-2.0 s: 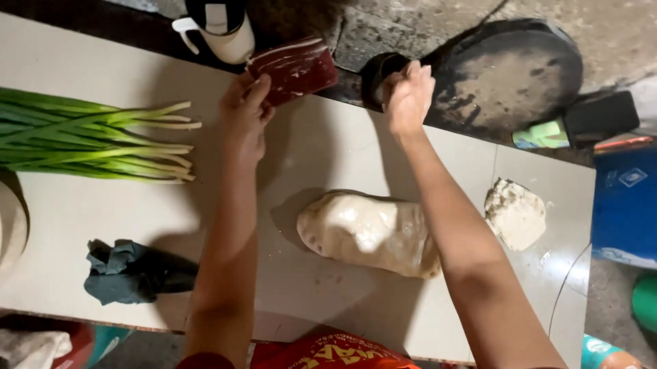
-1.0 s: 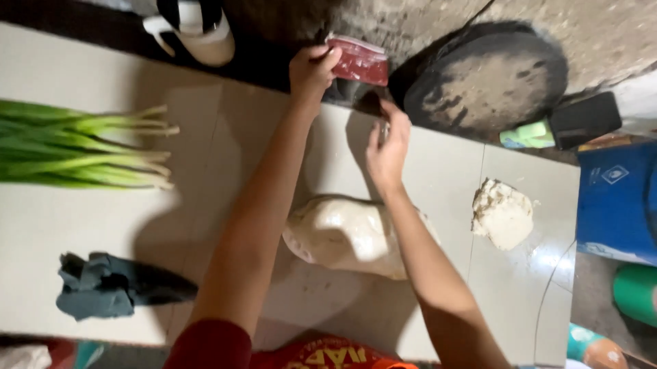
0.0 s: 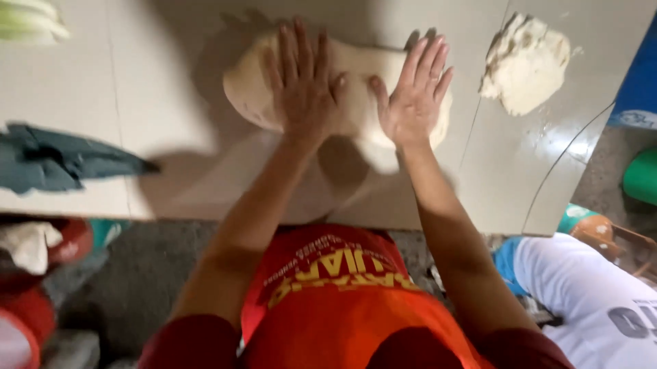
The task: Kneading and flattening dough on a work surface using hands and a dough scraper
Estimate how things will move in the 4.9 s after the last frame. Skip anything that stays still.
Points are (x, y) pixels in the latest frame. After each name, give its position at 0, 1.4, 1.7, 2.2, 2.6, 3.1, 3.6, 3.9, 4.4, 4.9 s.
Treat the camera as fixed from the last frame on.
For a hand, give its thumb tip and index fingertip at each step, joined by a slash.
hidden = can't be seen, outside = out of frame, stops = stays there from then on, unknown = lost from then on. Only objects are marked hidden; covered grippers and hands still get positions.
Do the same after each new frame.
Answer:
large smooth piece of dough: (339, 92) (333, 87) (330, 103) (338, 97) (341, 101) (341, 87) (332, 78) (324, 98) (310, 93) (300, 96)
left hand: (345, 78)/(322, 37) (282, 72)/(270, 36) (273, 96)/(257, 62) (252, 70)/(239, 52) (224, 54)/(185, 28) (328, 70)/(301, 22) (337, 105)/(342, 89) (316, 168)/(321, 156) (283, 120)/(236, 92) (191, 103)/(183, 79)
right hand: (372, 82)/(423, 47) (266, 108)/(270, 66) (280, 122)/(291, 78) (334, 101)/(360, 53) (374, 101)/(425, 73) (419, 75)/(479, 61) (349, 110)/(349, 83) (332, 180)/(326, 152) (261, 115)/(242, 78) (250, 152)/(219, 127)

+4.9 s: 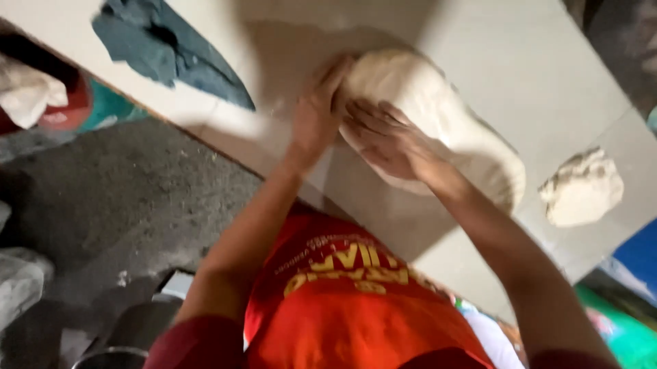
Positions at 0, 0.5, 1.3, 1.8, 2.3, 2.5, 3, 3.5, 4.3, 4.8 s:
large smooth piece of dough: (429, 128) (440, 129) (447, 135) (454, 140) (458, 133) (453, 137) (446, 119) (442, 129) (457, 127) (458, 140)
left hand: (343, 83)/(351, 60) (425, 98)/(436, 61) (487, 153)/(504, 121) (466, 200)/(490, 178) (439, 104)/(438, 54) (417, 84)/(415, 44) (372, 132)/(360, 94) (448, 99)/(462, 58) (437, 93)/(449, 53) (421, 167)/(443, 147)
right hand: (357, 150)/(346, 114) (429, 109)/(460, 82) (529, 132)/(549, 131) (487, 192)/(524, 164) (428, 176)/(472, 148) (427, 126)/(455, 91) (365, 56)/(392, 13) (473, 98)/(528, 102) (535, 178)/(574, 168) (431, 190)/(458, 168)

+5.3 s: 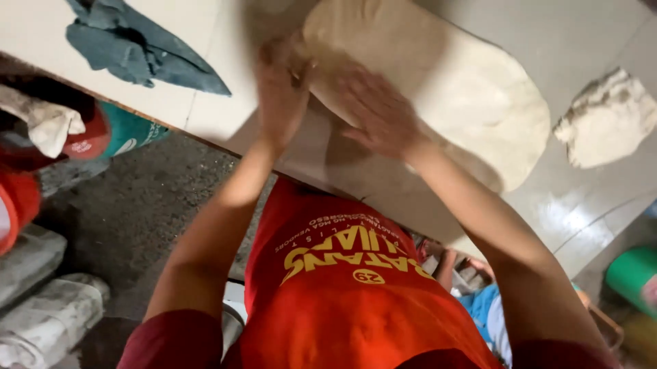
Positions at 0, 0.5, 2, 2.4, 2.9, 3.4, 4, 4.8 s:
large smooth piece of dough: (427, 87) (424, 81) (430, 73) (426, 79) (429, 75) (421, 81) (418, 73) (434, 67)
left hand: (312, 60)/(296, 25) (315, 48)/(321, 12) (376, 26)/outside (461, 141)/(497, 113) (443, 175)/(466, 142) (344, 71)/(331, 24) outside (409, 37)/outside
right hand: (341, 132)/(342, 81) (336, 68)/(332, 49) (522, 48)/(578, 56) (537, 115)/(545, 79) (503, 128)/(542, 94) (372, 145)/(377, 102) (391, 39)/outside (535, 113)/(591, 104)

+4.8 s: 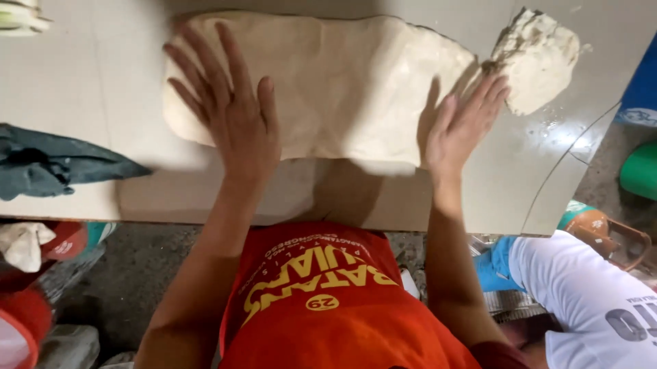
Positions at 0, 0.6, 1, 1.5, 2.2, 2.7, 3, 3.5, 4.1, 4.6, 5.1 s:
red plastic dough scraper: hidden hidden hidden hidden hidden hidden hidden hidden outside outside (538, 50)
rough white lump of paste: (535, 62) (540, 39) (549, 42) (587, 36) (473, 35) (356, 85) stops
left hand: (271, 82)/(226, 33) (289, 88)/(258, 55) (287, 91)/(256, 56) (449, 56)/(458, 18) outside (240, 109)/(192, 84) (96, 188)/(61, 208) (89, 83)/(12, 65) outside (434, 130)/(436, 104) (398, 161)/(405, 138)
right hand: (440, 94)/(487, 70) (499, 43)/(566, 21) (541, 31)/(570, 9) (624, 99)/(621, 75) (499, 75)/(561, 10) (549, 39)/(573, 8) (638, 51)/(652, 40) (491, 58)/(481, 43) (466, 77)/(472, 49) outside (534, 38)/(546, 30)

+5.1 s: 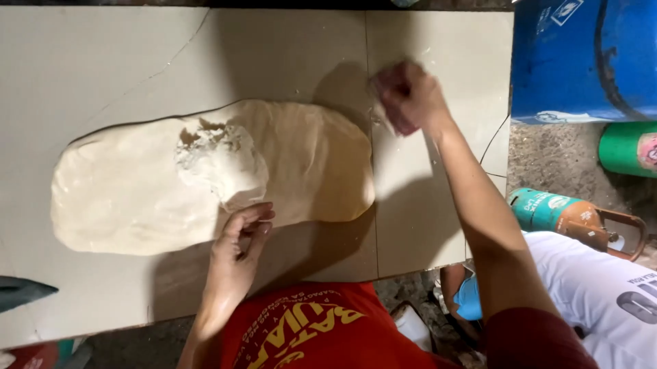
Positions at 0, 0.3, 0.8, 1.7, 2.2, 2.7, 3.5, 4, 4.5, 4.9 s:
red plastic dough scraper: (394, 98) (463, 102) (349, 135) (399, 202) outside hidden hidden hidden hidden hidden
large smooth piece of dough: (214, 176) (214, 176) (214, 176) (214, 176) (214, 176) (214, 176) (214, 176) (214, 176) (214, 176) (195, 178)
rough white lump of paste: (222, 164) (222, 164) (222, 164) (222, 164) (222, 164) (222, 164) (224, 170) (223, 171) (232, 165) (202, 182)
left hand: (265, 233)/(266, 211) (214, 255)/(213, 233) (263, 270)/(271, 250) (151, 295)/(163, 269) (36, 278)/(44, 251) (37, 245)/(30, 213) outside outside unknown
right hand: (385, 90)/(396, 80) (449, 93)/(452, 81) (340, 149)/(344, 130) (397, 189)/(410, 190) outside unknown

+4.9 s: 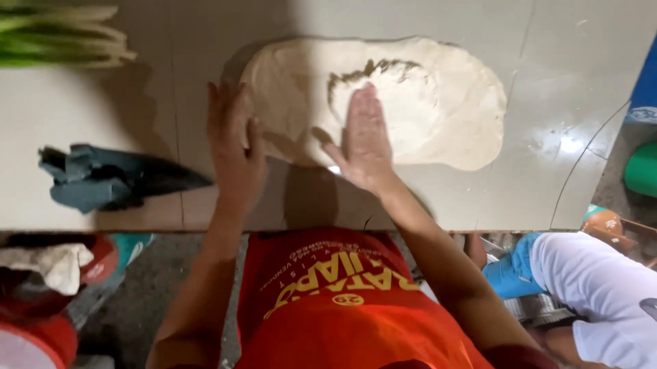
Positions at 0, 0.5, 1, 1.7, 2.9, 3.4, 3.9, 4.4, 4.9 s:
left hand: (256, 116)/(251, 86) (356, 110)/(363, 87) (440, 94)/(440, 95) (462, 101)/(455, 94) (28, 313)/(14, 331) unknown
right hand: (323, 134)/(362, 88) (412, 124)/(396, 120) (443, 102)/(447, 94) (466, 115)/(464, 102) (404, 100)/(387, 89) (380, 62)/(341, 65) (347, 124)/(390, 79) (492, 103)/(484, 79) (398, 62)/(453, 46)

